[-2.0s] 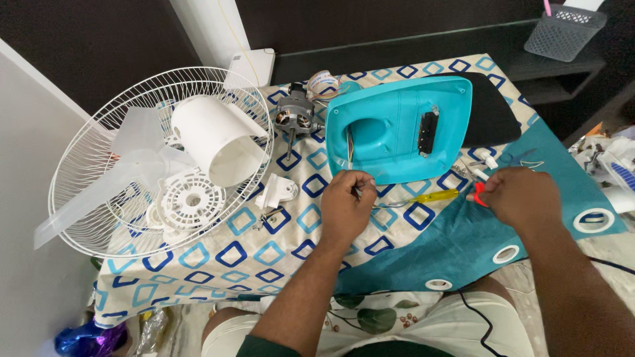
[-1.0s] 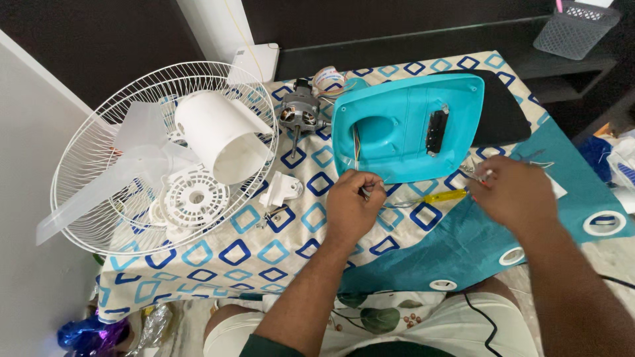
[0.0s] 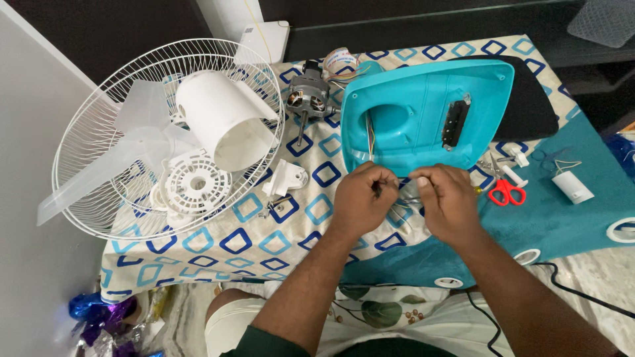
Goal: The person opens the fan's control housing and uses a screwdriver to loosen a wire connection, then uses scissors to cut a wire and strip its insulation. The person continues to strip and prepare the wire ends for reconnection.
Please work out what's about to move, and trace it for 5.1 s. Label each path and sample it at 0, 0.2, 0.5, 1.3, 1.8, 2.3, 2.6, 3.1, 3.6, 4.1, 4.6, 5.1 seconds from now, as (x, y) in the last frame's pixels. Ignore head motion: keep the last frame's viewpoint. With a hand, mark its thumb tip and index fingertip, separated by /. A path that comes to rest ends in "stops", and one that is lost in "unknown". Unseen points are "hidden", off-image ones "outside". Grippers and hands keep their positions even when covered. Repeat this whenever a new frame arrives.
left hand: (393, 185)/(394, 183) (393, 185)/(393, 184) (396, 187)/(395, 185) (403, 191)/(400, 188) (401, 188)/(398, 187) (405, 190)/(403, 190) (402, 187)/(401, 187) (410, 194)/(406, 191) (408, 191)/(406, 189) (411, 191)/(407, 190) (408, 189)/(406, 188) (410, 194)/(408, 193)
right hand: (416, 181)/(414, 177) (409, 194)/(409, 177) (408, 191)/(411, 182) (415, 178)/(423, 191) (410, 187)/(412, 184) (421, 178)/(428, 189) (412, 190)/(420, 179) (415, 183)/(420, 186) (434, 172)/(430, 181) (417, 182)/(427, 188) (423, 182)/(429, 177) (419, 182)/(425, 187)

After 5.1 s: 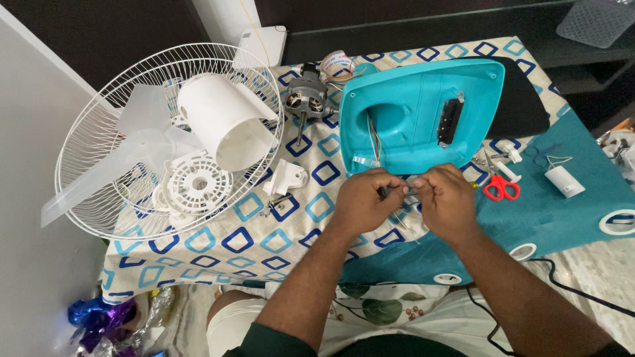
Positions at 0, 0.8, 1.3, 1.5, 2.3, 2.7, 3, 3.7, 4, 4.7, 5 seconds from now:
right hand: (415, 179)/(422, 184) (416, 176)/(425, 187) (415, 184)/(423, 174) (415, 178)/(422, 182) (414, 181)/(421, 180) (412, 180)/(421, 187) (431, 166)/(430, 179) (413, 186)/(415, 182) (414, 181)/(419, 185) (410, 194)/(411, 178) (412, 189)/(417, 187)

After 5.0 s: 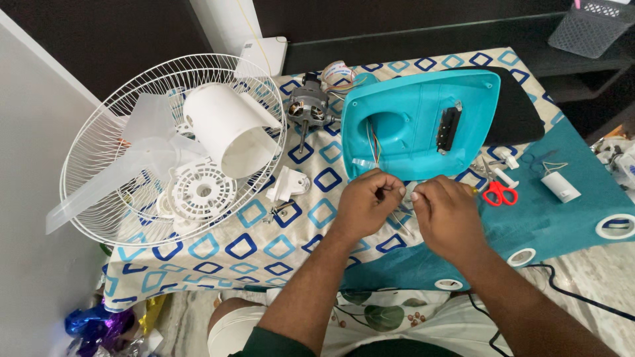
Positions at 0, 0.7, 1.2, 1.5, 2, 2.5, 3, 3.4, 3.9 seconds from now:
bundle of thin fan wires: (383, 192) (386, 193) (387, 194) (384, 194) (384, 194) (386, 196) (372, 189) (368, 197) (364, 197)
left hand: (402, 191)/(401, 191) (404, 191)/(403, 191) (406, 193)/(403, 192) (404, 192)/(402, 191) (403, 192)/(401, 192) (407, 197)/(404, 193) (364, 183)/(364, 180) (363, 207)/(361, 201) (345, 214)/(342, 214)
right hand: (412, 196)/(417, 194) (411, 195)/(410, 186) (412, 195)/(417, 190) (416, 190)/(419, 195) (411, 200)/(415, 184) (417, 191)/(418, 198) (404, 192)/(404, 180) (369, 207)/(364, 193) (361, 209)/(361, 202)

